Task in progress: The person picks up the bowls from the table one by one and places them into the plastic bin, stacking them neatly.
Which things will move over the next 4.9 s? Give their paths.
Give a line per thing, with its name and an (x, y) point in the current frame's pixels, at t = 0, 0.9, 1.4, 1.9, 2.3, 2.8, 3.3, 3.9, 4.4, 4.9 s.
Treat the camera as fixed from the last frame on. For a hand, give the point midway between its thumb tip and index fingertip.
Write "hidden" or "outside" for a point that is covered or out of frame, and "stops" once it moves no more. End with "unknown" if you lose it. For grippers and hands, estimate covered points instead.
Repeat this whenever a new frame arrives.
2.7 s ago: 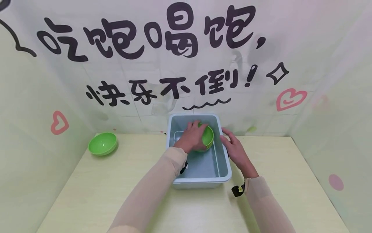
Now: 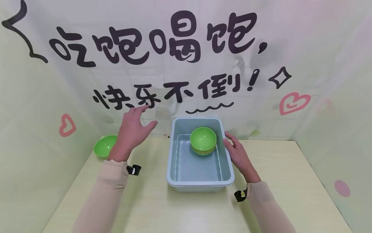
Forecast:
green plastic bowl: (107, 147) (107, 147) (107, 147) (110, 144) (111, 144) (111, 145) (113, 150) (114, 150) (115, 142) (125, 131)
left hand: (147, 114) (117, 131) (113, 138) (112, 140) (110, 141) (109, 143) (112, 146) (113, 147) (115, 139) (124, 129)

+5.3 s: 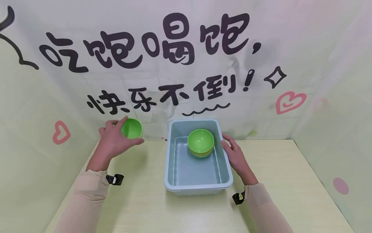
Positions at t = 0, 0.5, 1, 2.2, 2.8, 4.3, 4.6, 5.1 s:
green plastic bowl: (130, 130) (144, 127) (158, 125) (190, 123) (198, 126) (202, 137) stops
left hand: (130, 128) (143, 126) (157, 125) (189, 122) (199, 126) (204, 135) stops

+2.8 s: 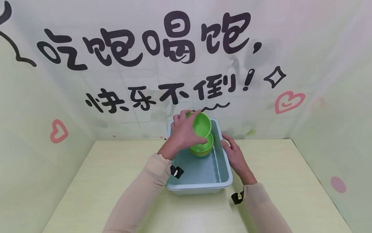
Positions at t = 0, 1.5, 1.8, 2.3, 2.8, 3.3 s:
green plastic bowl: (198, 126) (202, 137) stops
left hand: (199, 125) (203, 135) (204, 137) (202, 138) (202, 137) (203, 124)

